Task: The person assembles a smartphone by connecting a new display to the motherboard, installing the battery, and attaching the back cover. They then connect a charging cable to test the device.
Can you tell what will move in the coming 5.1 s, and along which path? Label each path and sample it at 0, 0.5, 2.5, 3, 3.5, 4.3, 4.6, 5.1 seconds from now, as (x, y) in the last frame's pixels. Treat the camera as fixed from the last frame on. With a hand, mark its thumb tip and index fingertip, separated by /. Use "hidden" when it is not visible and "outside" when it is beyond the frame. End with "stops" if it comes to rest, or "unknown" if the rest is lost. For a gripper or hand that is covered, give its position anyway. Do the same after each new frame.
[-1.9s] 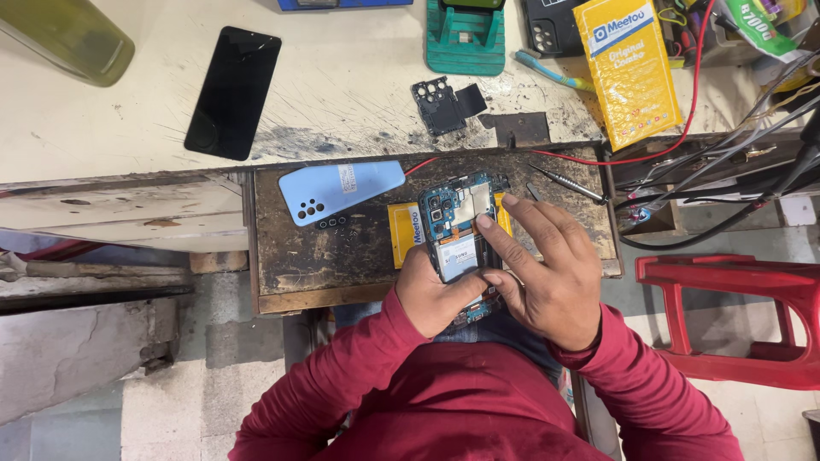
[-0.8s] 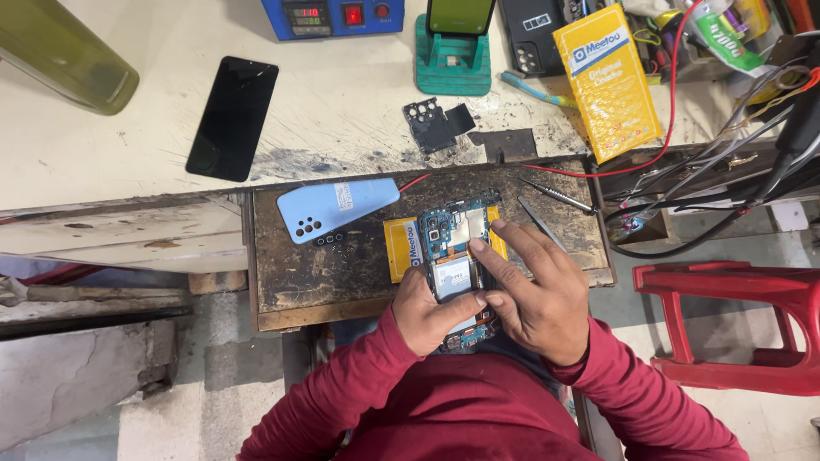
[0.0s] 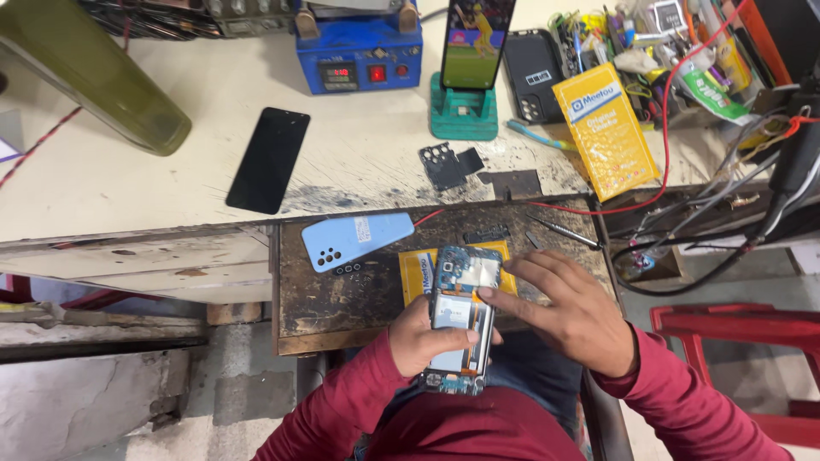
opened phone chassis with battery and motherboard: (463, 320) (465, 334) (507, 294) (506, 298) (498, 300) (497, 297) (494, 282) (495, 292)
glossy dark blue smartphone: hidden hidden hidden (337, 32) outside (356, 8) hidden hidden
right hand: (527, 315)/(488, 289) (517, 328)/(491, 301) (540, 284)/(537, 265) (537, 291)/(535, 274) (527, 295)/(528, 280) (529, 292)/(530, 275) (528, 272)/(528, 249) (517, 278)/(520, 231)

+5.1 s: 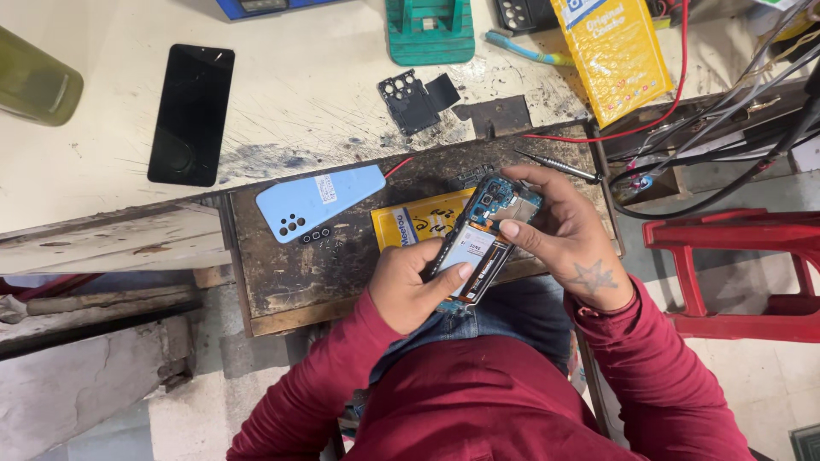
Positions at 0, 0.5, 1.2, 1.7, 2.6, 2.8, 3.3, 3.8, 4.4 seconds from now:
opened phone chassis with battery and motherboard: (482, 246) (488, 258) (490, 262) (489, 261) (474, 252) (480, 252) (472, 261) (473, 287) (476, 298)
left hand: (468, 267)/(471, 260) (481, 249)/(486, 250) (485, 254)/(485, 251) (483, 254)/(484, 246) (465, 241)/(475, 236) (470, 246)/(478, 238) (480, 264)/(480, 240) (478, 282)/(488, 258) (484, 295)/(494, 271)
right hand: (506, 229)/(507, 173) (503, 238)/(509, 184) (496, 244)/(509, 191) (493, 242)/(506, 191) (517, 233)/(512, 193) (507, 231)/(504, 215) (522, 230)/(525, 205) (525, 270)/(501, 258) (533, 277)/(502, 264)

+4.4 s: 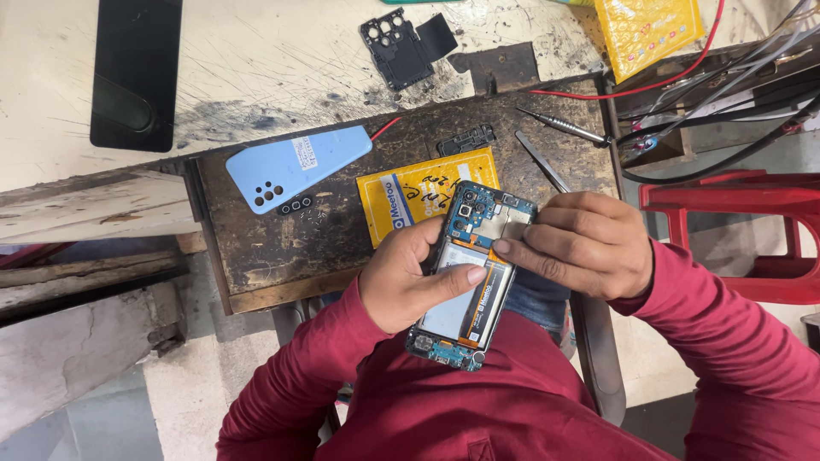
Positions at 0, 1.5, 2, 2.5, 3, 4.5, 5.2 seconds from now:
opened phone chassis with battery and motherboard: (471, 275) (473, 275) (471, 286) (462, 256) (480, 204) (431, 202) (429, 202)
left hand: (480, 272)/(491, 245) (482, 277)/(493, 249) (478, 288)/(489, 265) (464, 252)/(470, 229) (444, 244)/(437, 193) (405, 254)/(371, 158) (407, 254)/(382, 172)
right hand: (533, 252)/(501, 239) (535, 254)/(506, 239) (535, 260)/(510, 255) (527, 237)/(525, 210) (504, 219)/(488, 195) (456, 205)/(436, 164) (470, 238)/(460, 163)

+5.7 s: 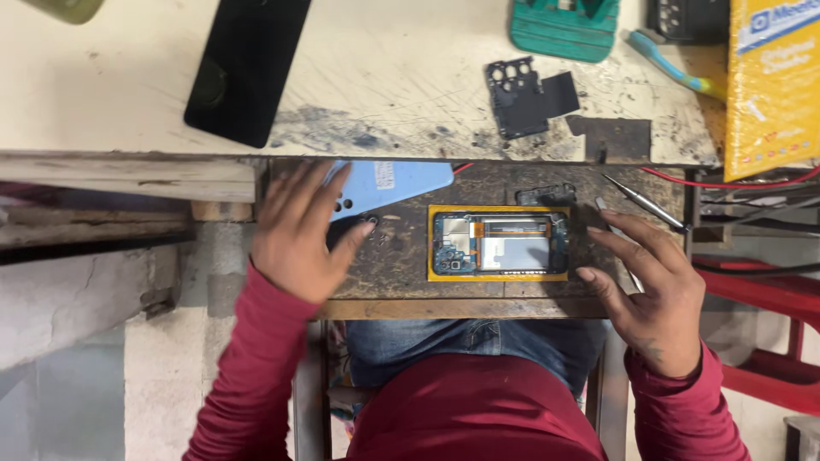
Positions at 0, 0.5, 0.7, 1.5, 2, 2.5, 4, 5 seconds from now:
light blue phone back cover: (382, 184) (382, 184) (382, 184) (382, 184) (383, 188) (379, 190) (532, 244) (522, 225)
small black camera lens strip: (360, 222) (359, 221) (359, 220) (347, 228) (366, 256) stops
left hand: (375, 224)/(342, 170) (357, 231)/(323, 161) (340, 209)/(338, 173) (360, 237)/(346, 223) (368, 238)/(339, 179) (351, 226)/(345, 194) (475, 265)/(459, 234) (466, 265)/(471, 253)
right hand: (578, 270)/(593, 230) (572, 270)/(584, 233) (574, 271)/(586, 232) (567, 268)/(577, 233) (567, 270)/(578, 234) (572, 270)/(582, 234) (605, 278)/(555, 240) (547, 271)/(531, 228)

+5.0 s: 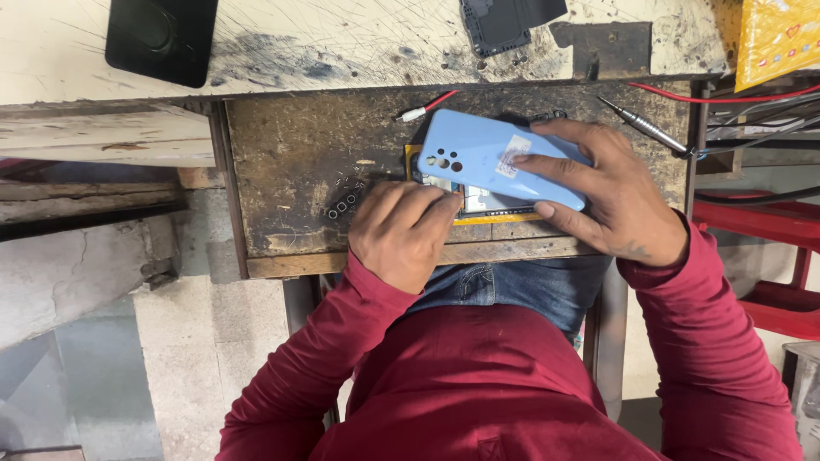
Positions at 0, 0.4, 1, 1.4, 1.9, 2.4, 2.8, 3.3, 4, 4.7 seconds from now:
left hand: (451, 210)/(454, 196) (446, 216)/(455, 198) (445, 218)/(453, 200) (444, 241)/(455, 216) (452, 244)/(455, 212) (447, 244)/(451, 214) (427, 204)/(408, 130) (442, 194)/(444, 112) stops
right hand: (536, 210)/(519, 164) (523, 213)/(518, 167) (485, 227)/(476, 195) (483, 233)/(474, 198) (481, 236)/(474, 201) (476, 237)/(464, 204) (474, 241)/(465, 202) (471, 243)/(468, 203) (468, 254)/(474, 222) (472, 256)/(471, 216)

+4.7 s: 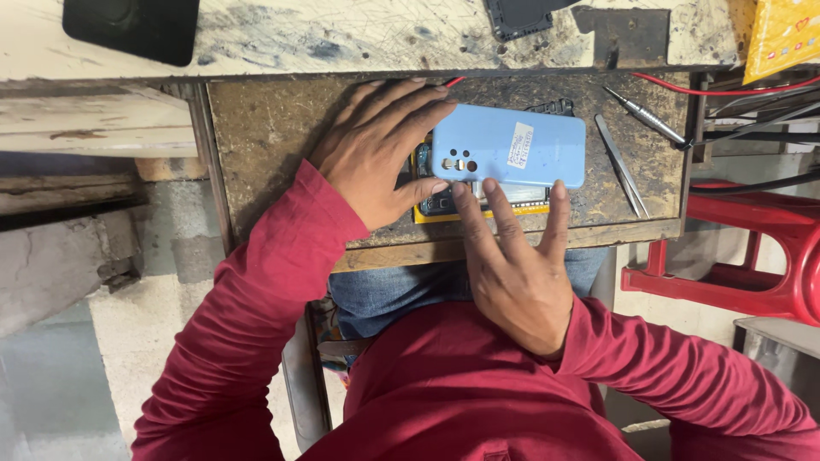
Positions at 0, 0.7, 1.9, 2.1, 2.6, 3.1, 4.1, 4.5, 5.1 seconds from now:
right hand: (475, 250)/(474, 210) (486, 243)/(480, 212) (488, 243)/(477, 205) (490, 242)/(481, 209) (488, 242)/(480, 207) (470, 248)/(464, 201) (480, 245)/(473, 207) (491, 237)/(480, 198) (486, 240)/(479, 204)

